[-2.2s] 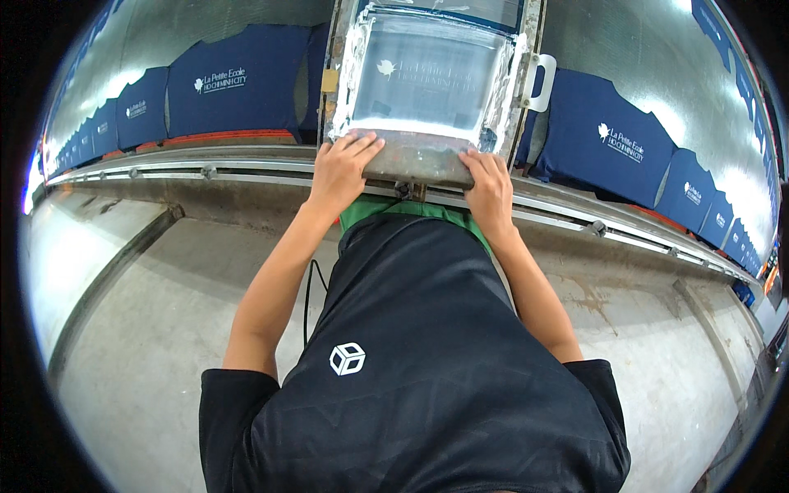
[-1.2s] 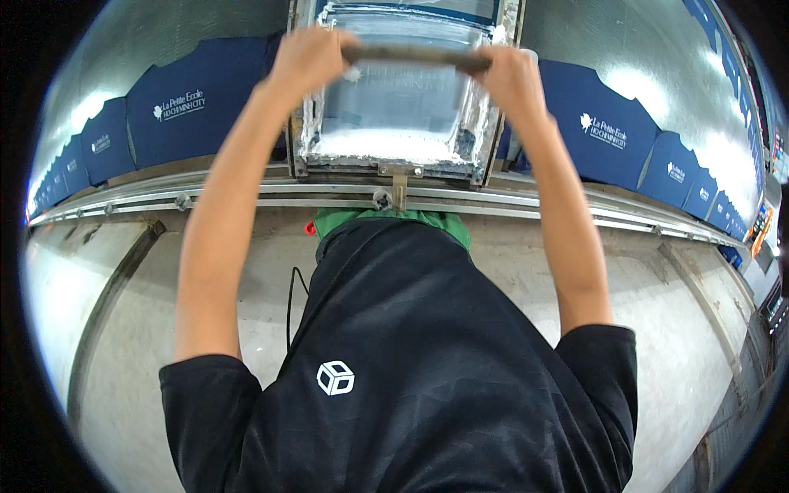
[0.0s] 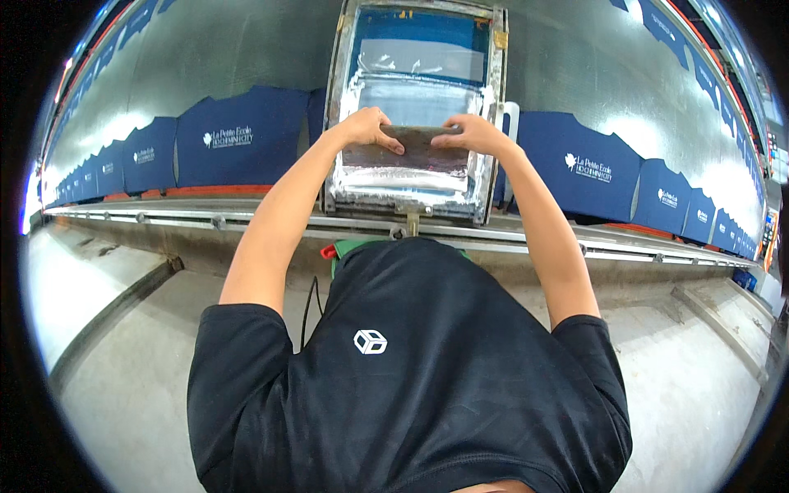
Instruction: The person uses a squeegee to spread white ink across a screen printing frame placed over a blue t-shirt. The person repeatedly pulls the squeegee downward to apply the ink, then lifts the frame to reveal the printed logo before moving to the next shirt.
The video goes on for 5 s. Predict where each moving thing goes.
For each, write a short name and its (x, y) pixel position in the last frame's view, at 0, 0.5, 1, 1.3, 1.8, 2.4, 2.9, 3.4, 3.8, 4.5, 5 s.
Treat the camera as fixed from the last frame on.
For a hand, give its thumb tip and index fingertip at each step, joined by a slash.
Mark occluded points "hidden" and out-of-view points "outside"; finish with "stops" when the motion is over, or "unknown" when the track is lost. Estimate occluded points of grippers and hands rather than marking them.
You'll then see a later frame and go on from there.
ink-stained squeegee: (409, 145) (420, 104) (412, 200) (402, 192) (411, 135) (414, 111) (400, 219) (415, 110) (414, 108) (408, 184) (405, 133)
left hand: (401, 153)/(380, 136) (389, 115)/(405, 98) (378, 212)/(391, 188) (356, 206)/(367, 181) (358, 148)/(378, 128) (359, 117)/(376, 105) (339, 222)/(364, 195) (360, 117)/(370, 104) (358, 116)/(366, 102) (368, 185)/(368, 170) (388, 140)/(374, 122)
right hand: (439, 140)/(451, 127) (507, 99)/(507, 94) (518, 91)/(514, 89) (509, 96)/(504, 96) (509, 99)/(510, 97) (460, 127)/(461, 114) (458, 228)/(449, 206) (460, 128)/(462, 111) (458, 124)/(466, 112) (451, 188)/(453, 172) (463, 116)/(469, 110)

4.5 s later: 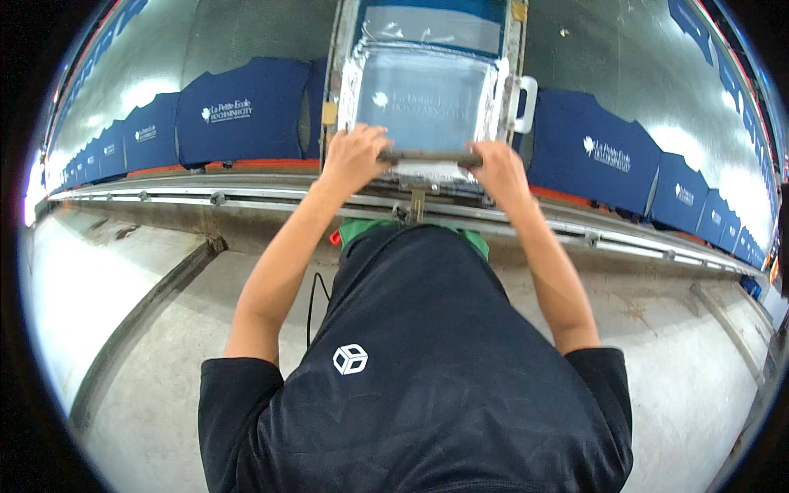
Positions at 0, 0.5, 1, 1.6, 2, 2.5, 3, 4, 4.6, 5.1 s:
ink-stained squeegee: (427, 158) (425, 108) (431, 90) (407, 167) (411, 169) (428, 41) (408, 174) (427, 77) (407, 164) (412, 111)
left hand: (387, 157)/(388, 143) (408, 115)/(395, 97) (386, 102)/(413, 84) (366, 182)/(375, 155) (356, 178)/(375, 155) (373, 48)/(379, 33) (347, 185)/(372, 160) (364, 86)/(373, 76) (363, 164)/(369, 146) (393, 120)/(378, 102)
right hand: (468, 163)/(471, 148) (482, 94)/(489, 89) (528, 72)/(525, 72) (525, 69)/(520, 68) (525, 74)/(522, 73) (483, 54)/(492, 36) (468, 188)/(456, 168) (472, 98)/(482, 85) (457, 170)/(458, 153) (457, 92)/(467, 90)

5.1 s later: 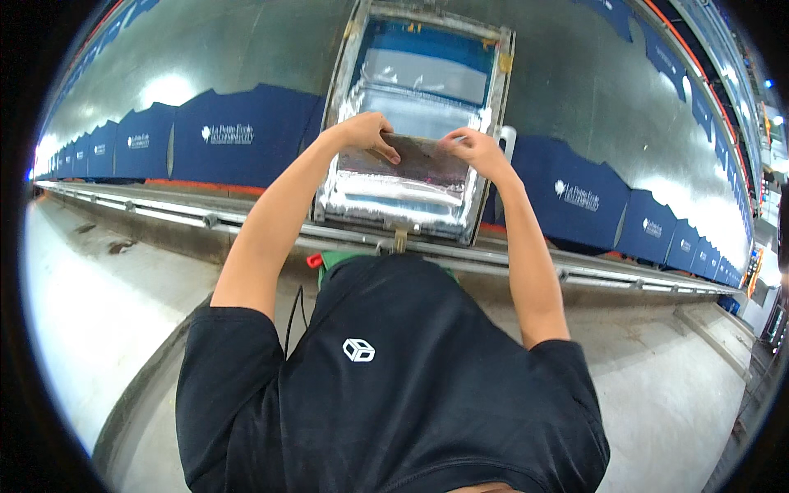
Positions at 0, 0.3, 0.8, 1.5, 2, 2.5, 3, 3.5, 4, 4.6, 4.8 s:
ink-stained squeegee: (409, 155) (414, 99) (388, 218) (231, 168) (255, 90) (229, 203) (249, 116) (250, 90) (227, 189) (236, 139) (238, 100)
screen printing frame: (417, 116) (411, 109) (395, 113) (256, 100) (242, 106) stops
left hand: (392, 163)/(380, 146) (397, 108)/(396, 86) (352, 228)/(371, 205) (204, 175)/(214, 162) (226, 102)/(232, 90) (196, 202)/(210, 191) (218, 127)/(222, 116) (218, 101)/(225, 93) (204, 183)/(208, 173) (227, 145)/(223, 135) (228, 110)/(223, 100)
right hand: (449, 141)/(457, 139) (505, 122)/(501, 119) (507, 101)/(501, 101) (327, 91)/(333, 92) (276, 101)/(292, 86) (264, 211)/(256, 192) (277, 127)/(283, 111) (275, 100)/(287, 89) (261, 193)/(258, 178) (254, 122)/(278, 116) (334, 95)/(347, 93)

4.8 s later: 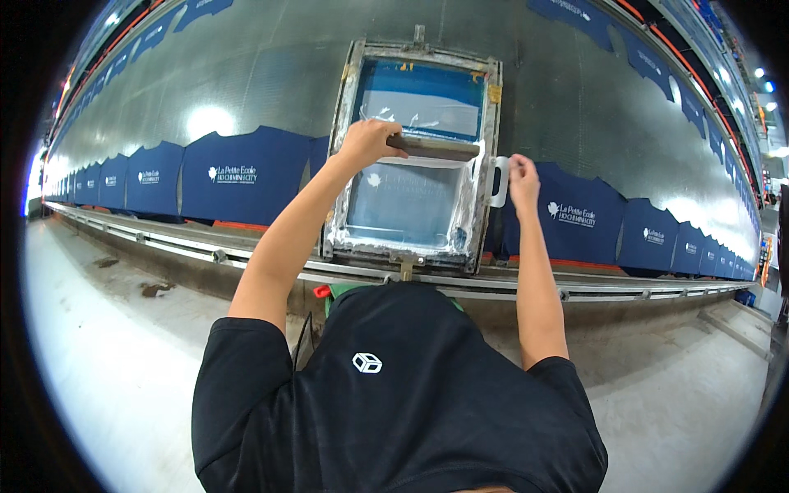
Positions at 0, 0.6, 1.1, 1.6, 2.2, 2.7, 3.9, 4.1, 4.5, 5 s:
ink-stained squeegee: (419, 147) (410, 254) (399, 248) (414, 174) (407, 200) (404, 206) (402, 243) (406, 223) (394, 207) (412, 141)
left hand: (409, 157)/(392, 141) (375, 266)/(397, 245) (357, 252)/(367, 236) (366, 185)/(377, 172) (358, 194)/(373, 187) (349, 210)/(362, 200) (359, 236)/(363, 229) (375, 228)/(365, 213) (386, 211)/(367, 196) (380, 154)/(391, 133)
right hand: (510, 160)/(514, 158) (512, 146)/(507, 145) (498, 155)/(491, 155) (504, 162)/(506, 160) (451, 208)/(449, 195) (453, 221)/(455, 209) (451, 247)/(444, 235) (434, 236)/(446, 219) (423, 211)/(435, 197) (494, 148)/(495, 145)

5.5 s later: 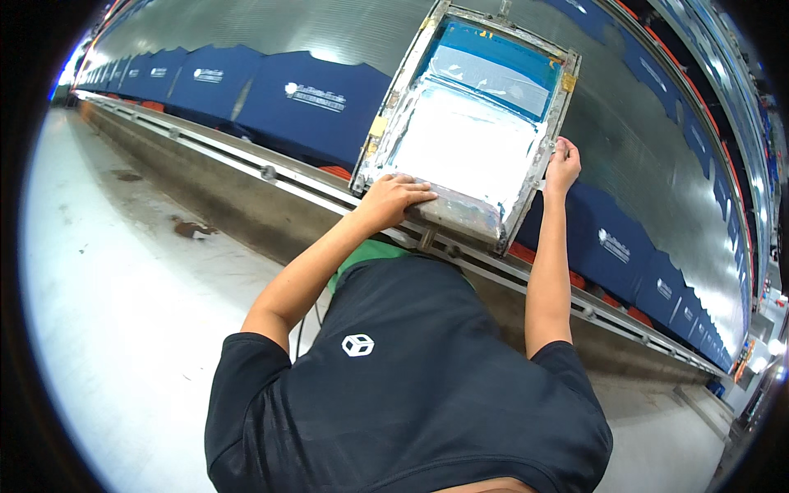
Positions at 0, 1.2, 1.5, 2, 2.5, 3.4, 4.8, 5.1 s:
ink-stained squeegee: (446, 208) (486, 100) (479, 96) (425, 215) (473, 120) (443, 176) (451, 151) (430, 206)
screen printing frame: (473, 122) (480, 113) (480, 113) (480, 113) (480, 113) (480, 113) (497, 122) (468, 106)
left hand: (404, 207)/(432, 194) (434, 89)/(443, 75) (434, 89)/(443, 77) (370, 206)/(399, 192) (430, 110)/(433, 96) (392, 154)/(413, 151) (399, 153)/(432, 139) (382, 215)/(418, 194)
right hand: (560, 141)/(557, 141) (536, 127)/(534, 108) (510, 122)/(524, 114) (468, 245)/(466, 221) (500, 142)/(512, 133) (485, 204)/(485, 187) (556, 140)/(553, 136) (555, 136)/(552, 133)

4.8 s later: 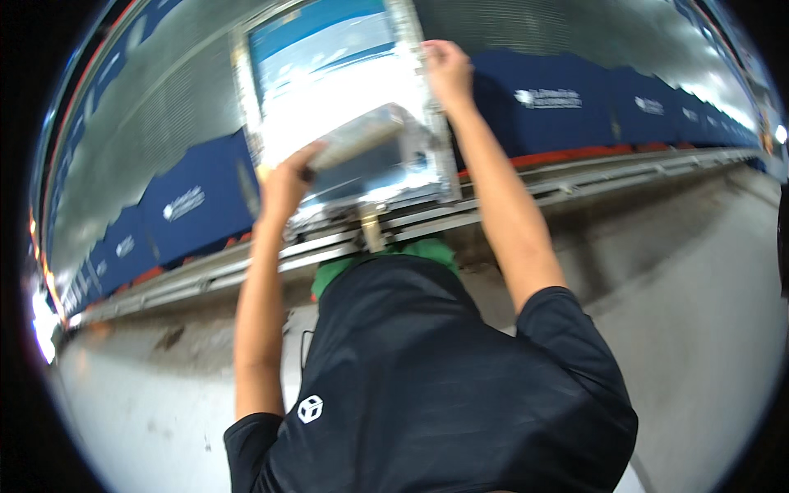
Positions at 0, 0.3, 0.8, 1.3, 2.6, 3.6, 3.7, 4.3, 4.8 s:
ink-stained squeegee: (345, 141) (362, 203) (238, 236) (237, 233) (224, 254) (168, 158) (167, 146) (193, 162) (187, 212)
screen printing frame: (340, 96) (298, 114) (217, 153) (226, 145) (217, 150) (212, 167) (213, 162) (219, 166) (219, 168)
left hand: (305, 181)/(320, 146) (334, 240)/(343, 203) (214, 264)/(214, 238) (207, 255)/(211, 233) (207, 259)/(210, 240) (179, 191)/(177, 190) (177, 178)/(175, 178) (197, 194)/(193, 194) (204, 231)/(203, 230)
right hand: (428, 48)/(424, 46) (423, 47)/(420, 45) (260, 123)/(261, 121) (255, 124)/(259, 117) (249, 137)/(254, 124) (272, 112)/(281, 104) (272, 111)/(280, 103) (270, 108)/(281, 103) (278, 103)/(281, 102)

